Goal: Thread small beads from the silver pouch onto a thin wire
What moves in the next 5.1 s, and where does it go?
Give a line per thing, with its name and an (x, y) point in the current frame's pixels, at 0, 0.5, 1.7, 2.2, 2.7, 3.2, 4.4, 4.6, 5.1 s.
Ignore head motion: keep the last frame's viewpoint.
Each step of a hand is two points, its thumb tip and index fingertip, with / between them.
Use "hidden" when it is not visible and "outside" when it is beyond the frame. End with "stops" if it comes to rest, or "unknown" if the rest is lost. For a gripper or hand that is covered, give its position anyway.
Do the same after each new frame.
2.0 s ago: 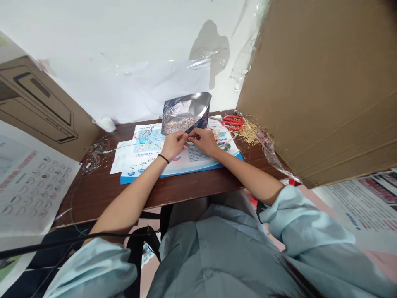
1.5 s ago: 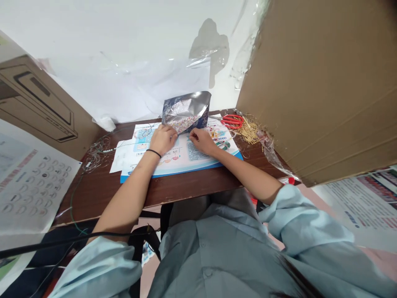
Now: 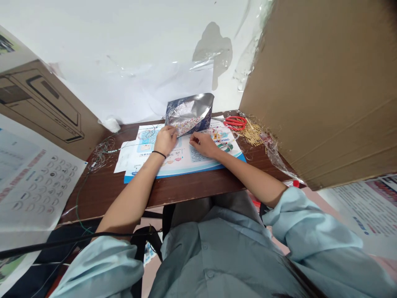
thin green beading wire: (185, 141) (153, 144) (152, 144) (152, 144) (153, 144) (152, 143) (179, 134) (179, 132) (152, 144)
left hand: (176, 133)/(180, 133) (186, 133)/(185, 130) (192, 136)/(191, 134) (193, 134)/(189, 135) (194, 133)/(190, 135) (193, 133)/(190, 137) (154, 116)/(158, 123) (158, 115)/(160, 123) (192, 133)/(191, 138)
right hand: (192, 142)/(192, 144) (193, 134)/(194, 137) (195, 133)/(193, 136) (195, 134)/(193, 136) (194, 134)/(193, 137) (193, 136)/(189, 135) (195, 143)/(194, 144) (194, 137)/(196, 142) (190, 132)/(190, 136)

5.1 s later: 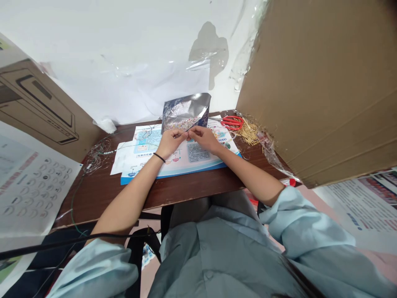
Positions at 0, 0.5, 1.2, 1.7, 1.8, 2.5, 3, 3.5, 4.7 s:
thin green beading wire: (149, 145) (148, 146) (186, 137) (184, 137) (185, 137) (149, 145) (149, 145) (149, 145) (180, 135)
left hand: (189, 134)/(188, 139) (183, 134)/(182, 138) (177, 139)/(179, 139) (174, 135)/(177, 129) (173, 131)/(174, 126) (188, 136)/(185, 134) (190, 134)/(187, 135) (191, 135)/(189, 136) (161, 124)/(162, 126)
right hand: (187, 133)/(187, 137) (191, 138)/(190, 139) stops

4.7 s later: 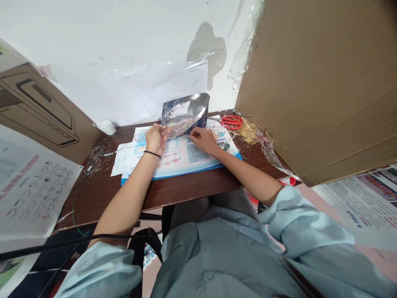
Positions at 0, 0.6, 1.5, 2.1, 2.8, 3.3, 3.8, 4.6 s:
thin green beading wire: (179, 135) (177, 132) (184, 138) (182, 138) (182, 139) (181, 141) (181, 141) (147, 145)
left hand: (160, 125)/(161, 127) (161, 121)/(161, 126) (179, 138)/(179, 139) (175, 136)/(177, 138) (176, 137)/(178, 141) (171, 139)/(178, 139) (173, 139)/(180, 137) (186, 131)/(186, 134)
right hand: (191, 137)/(190, 139) (187, 136)/(187, 139) (188, 138)/(188, 142) (187, 139)/(187, 143) (187, 142)/(186, 145) (186, 144)/(186, 147) (186, 144)/(185, 147) (189, 135)/(188, 137)

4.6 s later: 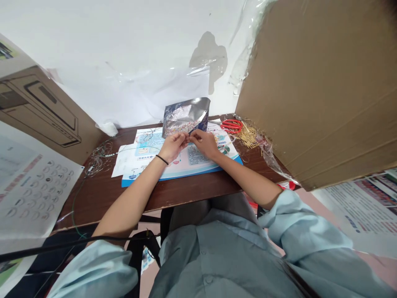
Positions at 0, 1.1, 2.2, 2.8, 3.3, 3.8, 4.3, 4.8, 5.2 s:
left hand: (187, 134)/(188, 136) (191, 139)/(187, 138) stops

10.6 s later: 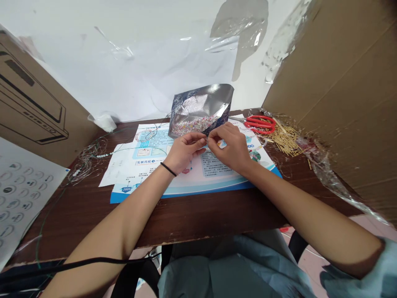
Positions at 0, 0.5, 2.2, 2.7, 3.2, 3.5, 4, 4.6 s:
thin green beading wire: (151, 148) (151, 148) (131, 147) (147, 146) stops
left hand: (207, 140)/(203, 138) (208, 140)/(204, 138) (200, 120)/(201, 123) (202, 137)/(202, 134) (202, 138)/(203, 134) (204, 139)/(202, 134) stops

